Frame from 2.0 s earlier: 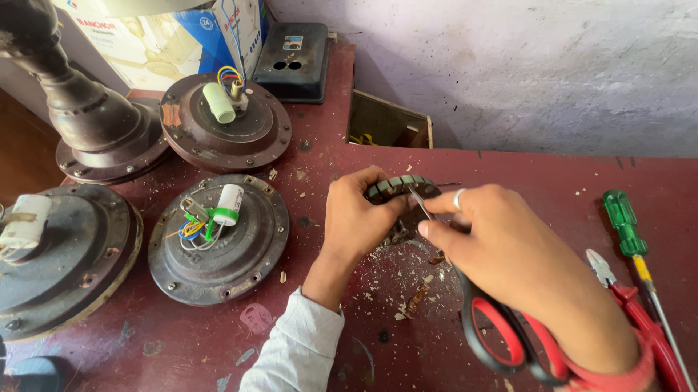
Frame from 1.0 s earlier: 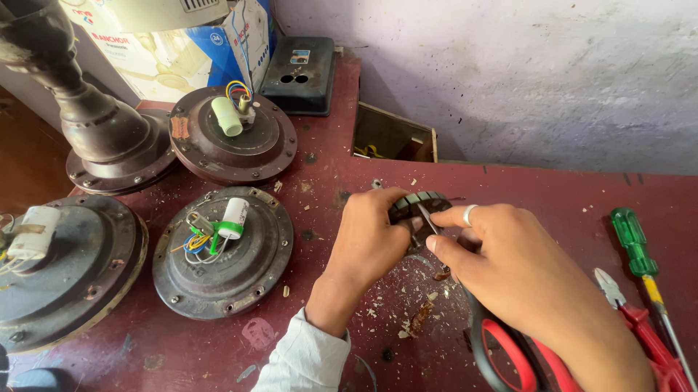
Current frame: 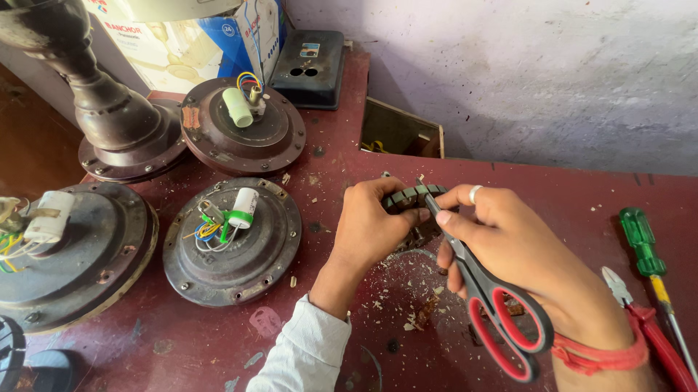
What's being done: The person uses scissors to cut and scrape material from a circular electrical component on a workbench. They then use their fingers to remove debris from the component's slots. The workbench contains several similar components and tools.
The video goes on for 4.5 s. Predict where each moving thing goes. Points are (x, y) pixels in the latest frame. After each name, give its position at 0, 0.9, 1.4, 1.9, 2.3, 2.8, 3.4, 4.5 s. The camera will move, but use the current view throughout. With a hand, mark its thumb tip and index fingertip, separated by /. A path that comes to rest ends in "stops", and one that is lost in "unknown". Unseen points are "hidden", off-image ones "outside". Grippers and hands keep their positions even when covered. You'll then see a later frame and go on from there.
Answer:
red and black scissors: (476, 279) (467, 268) (480, 276) (487, 287) (489, 280) (497, 287) (487, 283) (488, 280)
left hand: (424, 212)/(411, 206) (421, 210)/(407, 205) (422, 211)/(409, 205) (430, 215)/(418, 199) (423, 207)/(413, 193) (425, 205)/(413, 196) (415, 206)/(402, 198) (411, 207)/(398, 199)
right hand: (442, 220)/(431, 219) (432, 226)/(441, 197) (433, 230)/(429, 215) (444, 236)/(442, 223) (447, 232)/(454, 217) (452, 232)/(462, 212) (441, 234)/(438, 210) (436, 221)/(434, 208)

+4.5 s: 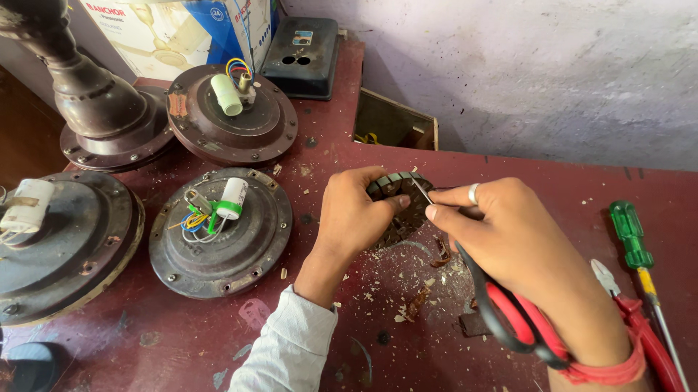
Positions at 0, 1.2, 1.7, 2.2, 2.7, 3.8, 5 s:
red and black scissors: (480, 272) (467, 281) (478, 273) (472, 279) (475, 275) (489, 269) (470, 278)
right hand: (429, 213)/(427, 200) (429, 223)/(440, 193) (429, 212)/(428, 203) (431, 218)/(439, 196) (426, 217)/(425, 191) (437, 216)/(424, 200) (419, 219)/(419, 196)

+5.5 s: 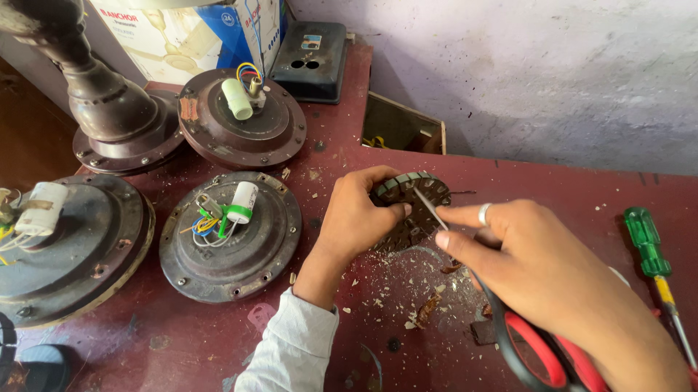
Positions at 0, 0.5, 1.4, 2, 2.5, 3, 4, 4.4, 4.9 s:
red and black scissors: (496, 299) (490, 286) (487, 283) (493, 293) (490, 285) (497, 295) (491, 296) (484, 286) (492, 295)
left hand: (405, 206)/(402, 181) (412, 217)/(417, 183) (423, 207)/(413, 197) (430, 205)/(417, 196) (427, 202)/(412, 198) (428, 200)/(414, 196) (427, 208)/(413, 197) stops
right hand: (437, 241)/(440, 216) (443, 227)/(447, 205) (445, 223)/(450, 207) (449, 228)/(452, 210) (446, 225)/(442, 208) (449, 235)/(453, 213) (452, 231)/(452, 210) (437, 233)/(445, 200) (439, 238)/(446, 208)

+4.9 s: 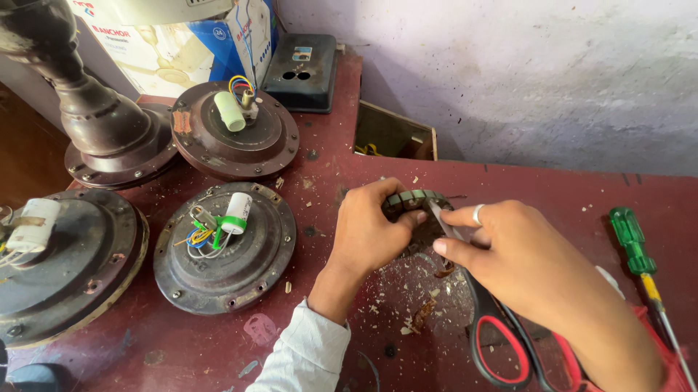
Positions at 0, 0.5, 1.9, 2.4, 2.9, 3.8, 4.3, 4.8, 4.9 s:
red and black scissors: (486, 298) (485, 309) (491, 302) (469, 292) (474, 290) (490, 295) (484, 289) (482, 290) (485, 297)
left hand: (421, 212)/(406, 203) (416, 216)/(410, 199) (422, 214)/(413, 200) (414, 213)/(403, 204) (417, 212)/(406, 200) (427, 215)/(419, 207) stops
right hand: (433, 243)/(439, 213) (433, 253)/(439, 224) (445, 251)/(445, 222) (437, 240)/(439, 213) (422, 234)/(433, 207) (435, 236)/(441, 212) (443, 240)/(442, 216) (434, 238)/(433, 212) (435, 237)/(430, 210)

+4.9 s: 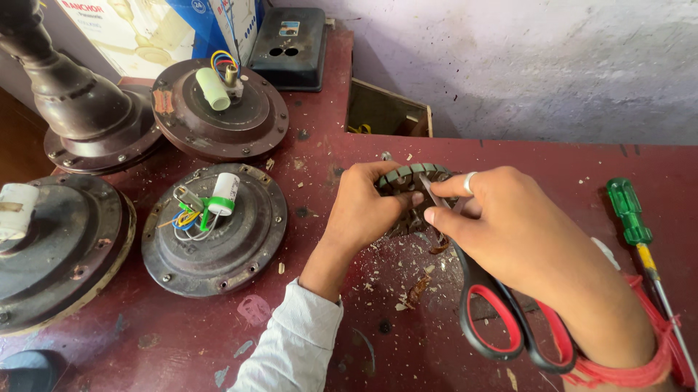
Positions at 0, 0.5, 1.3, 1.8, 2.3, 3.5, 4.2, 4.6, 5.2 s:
red and black scissors: (480, 272) (471, 284) (468, 311) (473, 348) (474, 383) outside stops
round slotted fan stator with shaft: (413, 197) (409, 202) (417, 214) (404, 206) (399, 246) (418, 274) (369, 231) (367, 236) (381, 241)
dark strip of sandpaper: (497, 305) (497, 305) (497, 305) (497, 305) (497, 305) (477, 306) hidden hidden (440, 271)
left hand: (418, 197)/(414, 183) (413, 204)/(406, 193) (416, 218)/(409, 202) (403, 210)/(392, 191) (384, 249)/(399, 231) (418, 258)/(401, 209) (360, 207)/(360, 188) (367, 216)/(354, 196) (388, 224)/(386, 201)
right hand: (430, 213)/(424, 187) (423, 226)/(428, 203) (429, 249)/(433, 220) (415, 281)/(414, 249) (452, 389)/(455, 361) (464, 310)/(455, 285) (438, 303)/(434, 292) (448, 258)/(447, 250) (414, 273)/(414, 260)

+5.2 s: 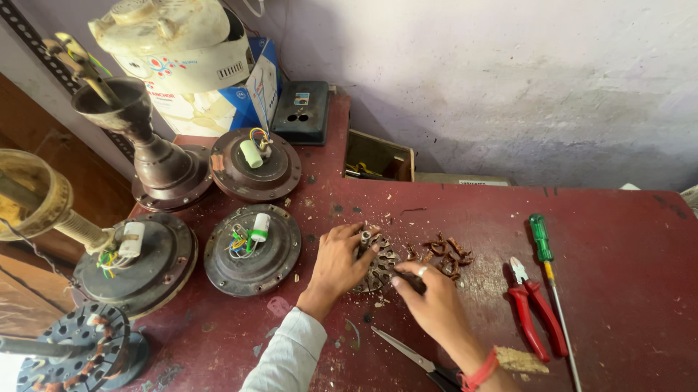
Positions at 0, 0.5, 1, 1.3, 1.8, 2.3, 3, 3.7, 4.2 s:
dark strip of sandpaper: (411, 281) (388, 283) (387, 288) (391, 282) (387, 290) (385, 291) (394, 274) (407, 265) (409, 262)
right hand: (397, 284)/(399, 274) (379, 291)/(379, 283) (379, 284)/(382, 273) (382, 278)/(381, 273) (377, 282)/(380, 275) (377, 285)/(382, 277) (389, 268)/(385, 270) (391, 269)/(392, 265) (393, 265)/(395, 264)

